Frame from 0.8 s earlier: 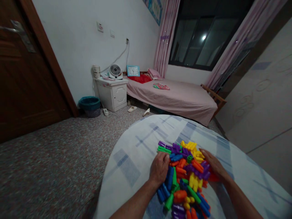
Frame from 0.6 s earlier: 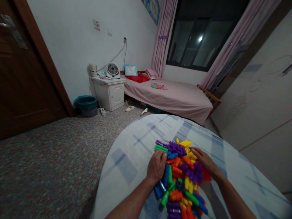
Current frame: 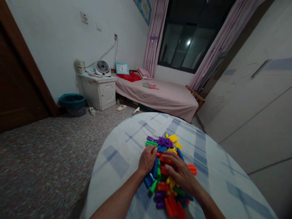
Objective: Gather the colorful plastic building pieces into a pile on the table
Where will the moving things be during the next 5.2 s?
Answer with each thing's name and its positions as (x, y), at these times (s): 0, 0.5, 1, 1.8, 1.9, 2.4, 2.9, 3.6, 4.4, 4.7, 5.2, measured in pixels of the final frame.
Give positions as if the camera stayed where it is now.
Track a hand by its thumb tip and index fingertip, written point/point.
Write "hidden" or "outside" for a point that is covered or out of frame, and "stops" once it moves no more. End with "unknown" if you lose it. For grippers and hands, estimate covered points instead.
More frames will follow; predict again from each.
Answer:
left hand: (156, 148)/(159, 148) (157, 148)/(159, 148) (169, 163)/(171, 155) (176, 181)/(181, 176) (171, 171)/(176, 166) (149, 148)/(146, 142) (160, 157)/(158, 149) (169, 164)/(171, 157) (165, 166)/(163, 154) (178, 185)/(180, 172) outside/(189, 187)
right hand: (166, 165)/(162, 157) (195, 166)/(192, 162) (195, 166)/(189, 161) stops

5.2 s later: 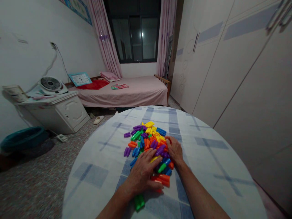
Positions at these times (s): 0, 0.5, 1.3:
left hand: (163, 189)/(164, 158) (146, 154)/(147, 144) (143, 150)/(144, 142)
right hand: (167, 139)/(164, 138) (165, 139)/(163, 139) (152, 145)/(149, 145)

